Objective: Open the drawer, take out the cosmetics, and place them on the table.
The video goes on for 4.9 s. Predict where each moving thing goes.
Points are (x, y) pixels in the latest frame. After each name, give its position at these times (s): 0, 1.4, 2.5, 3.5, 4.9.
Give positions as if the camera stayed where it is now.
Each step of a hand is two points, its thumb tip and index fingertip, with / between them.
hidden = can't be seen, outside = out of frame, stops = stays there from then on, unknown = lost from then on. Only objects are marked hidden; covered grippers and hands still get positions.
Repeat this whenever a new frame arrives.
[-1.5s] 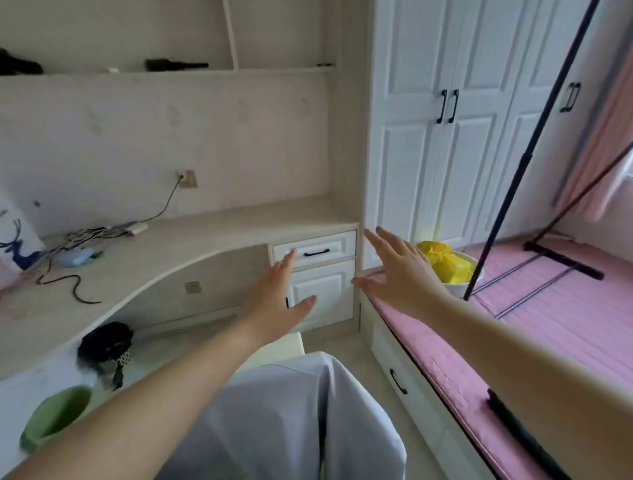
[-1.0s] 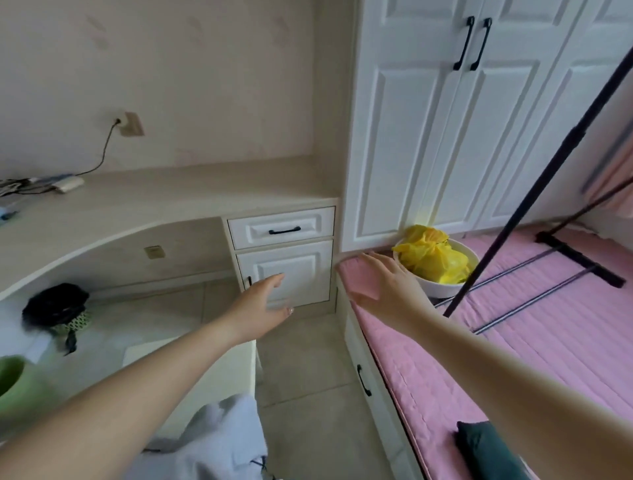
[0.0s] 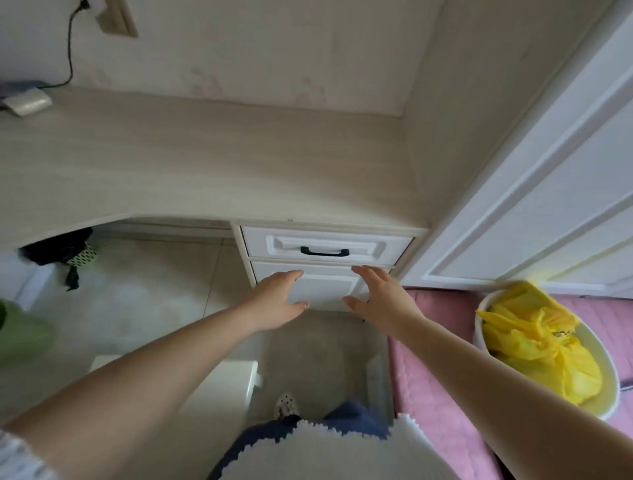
white drawer with black handle: (325, 247) (318, 252) (310, 293) (292, 302) (283, 253)
round white compact: hidden hidden (262, 301) (262, 301) (309, 310)
small pink cosmetic bottle: hidden hidden (287, 300) (287, 300) (333, 303)
left hand: (308, 303)/(302, 270) (307, 278)/(316, 255) (299, 348)/(316, 325) (268, 327)/(265, 315) (311, 327)/(323, 302)
right hand: (344, 295)/(354, 262) (319, 268)/(322, 255) (320, 338)/(321, 323) (309, 335)/(317, 318) (344, 312)/(344, 313)

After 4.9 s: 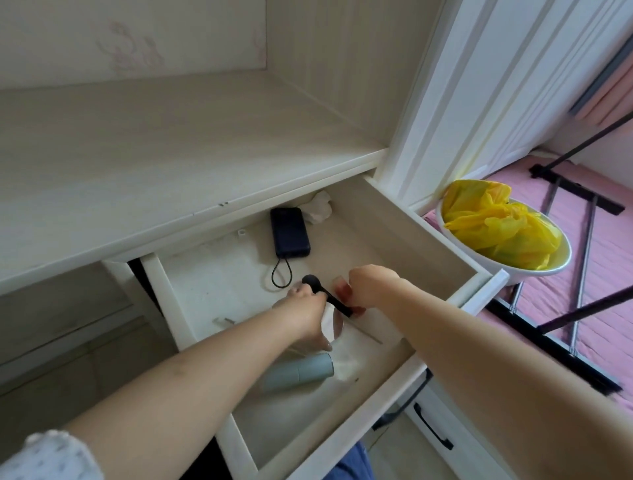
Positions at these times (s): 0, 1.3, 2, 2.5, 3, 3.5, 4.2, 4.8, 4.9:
round white compact: (328, 322) outside outside outside outside outside stops
small pink cosmetic bottle: (345, 293) (43, 96) outside outside stops
slim cream makeup pencil: (228, 322) (228, 322) (228, 322) (228, 322) (228, 322) (228, 322) (228, 322) (275, 347) (276, 347)
left hand: (334, 347)/(321, 307) outside outside outside outside outside (264, 312)/(284, 295) (249, 320)/(259, 325) (249, 324)/(259, 327)
right hand: (355, 301)/(360, 300) (37, 100)/(52, 90) outside outside outside (66, 139)/(46, 92) (323, 287)/(324, 269) (337, 294)/(338, 292) (337, 292)/(336, 290)

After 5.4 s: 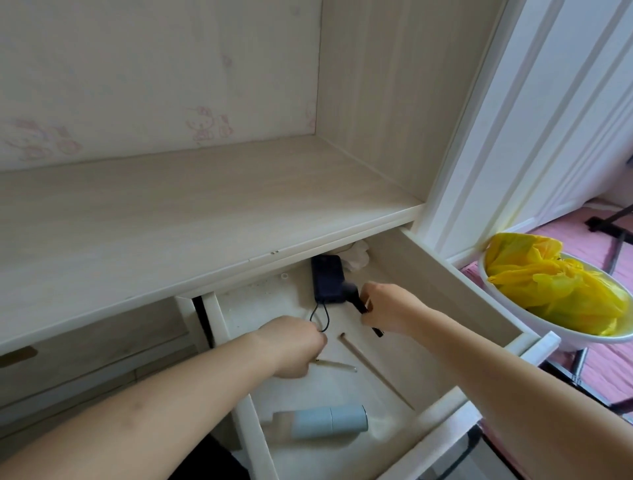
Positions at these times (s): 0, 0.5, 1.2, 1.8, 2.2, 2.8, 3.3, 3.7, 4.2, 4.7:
slim cream makeup pencil: (324, 363) (197, 245) (2, 225) (20, 233) (23, 233) (11, 225) stops
black powder brush: (361, 307) (256, 203) (67, 199) (48, 210) (48, 209) (36, 203) stops
light blue cosmetic bottle: (320, 423) (320, 423) (320, 423) (320, 423) (320, 423) (320, 423) (320, 423) (330, 418) (331, 423) (322, 344)
thin pink eye brush: (376, 371) (376, 371) (376, 371) (376, 371) (376, 371) (376, 371) (376, 371) (376, 368) (378, 367) (360, 297)
left hand: (302, 350)/(308, 349) (198, 246)/(195, 240) outside (2, 223)/(5, 210) (2, 222)/(4, 206) (110, 207)/(116, 207) (340, 343)/(348, 332) (318, 429)/(316, 390) (319, 432)/(314, 407) (329, 354)/(321, 334)
right hand: (368, 314)/(366, 305) (246, 213)/(245, 201) (36, 202)/(43, 203) (20, 207)/(27, 218) (23, 205)/(39, 217) (142, 209)/(137, 197) (350, 326)/(343, 298) (371, 354)/(379, 349) (375, 358)/(379, 355) (358, 296)/(361, 297)

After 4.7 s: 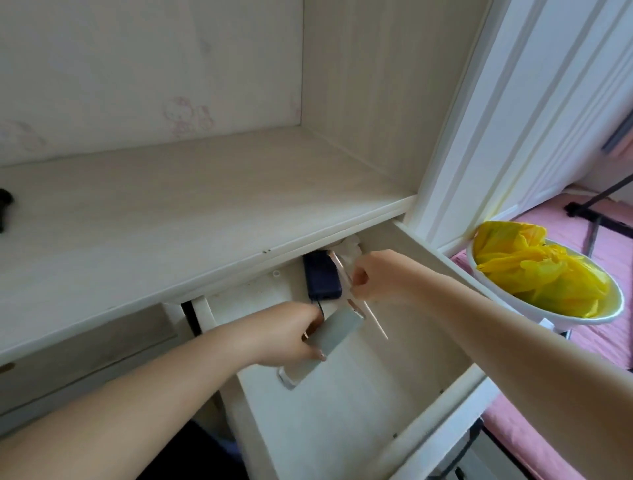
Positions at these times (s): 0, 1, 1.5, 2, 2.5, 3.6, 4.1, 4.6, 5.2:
white drawer with black handle: (361, 361) (361, 361) (361, 361) (361, 361) (361, 361) (355, 369) (350, 366) (339, 343) (322, 316)
light blue cosmetic bottle: (321, 344) (34, 146) (30, 163) (38, 161) (35, 166) stops
thin pink eye brush: (358, 294) (102, 174) (103, 193) (110, 200) (102, 194) stops
left hand: (329, 354)/(319, 334) (52, 157)/(32, 147) (45, 169)/(24, 159) (49, 172)/(0, 140) (142, 242)/(105, 170) outside/(446, 428) outside/(427, 415) (369, 412)/(388, 362) (308, 326)/(288, 248)
right hand: (355, 293)/(358, 293) (98, 164)/(99, 169) (88, 182)/(90, 186) (85, 181)/(102, 184) (169, 235)/(171, 227) (432, 458)/(412, 425) (419, 447)/(398, 419) (387, 392)/(371, 373) (329, 313)/(316, 254)

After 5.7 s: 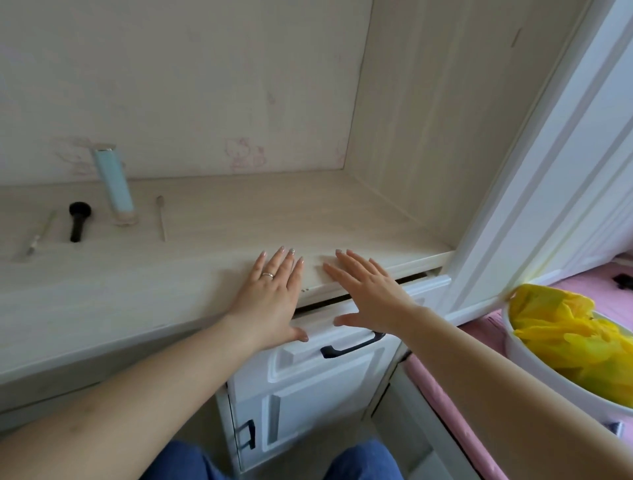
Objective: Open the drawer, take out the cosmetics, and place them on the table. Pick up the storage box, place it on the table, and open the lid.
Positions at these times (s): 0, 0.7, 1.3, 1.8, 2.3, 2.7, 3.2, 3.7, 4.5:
left hand: (316, 327)/(303, 248) (280, 346)/(283, 281) (293, 236)/(284, 210) (263, 126)/(250, 122) (217, 80)/(183, 63) (75, 162)/outside unknown
right hand: (331, 318)/(326, 258) (329, 309)/(330, 264) (313, 254)/(310, 219) (282, 147)/(281, 121) (243, 83)/(230, 55) (176, 133)/(81, 96) unknown

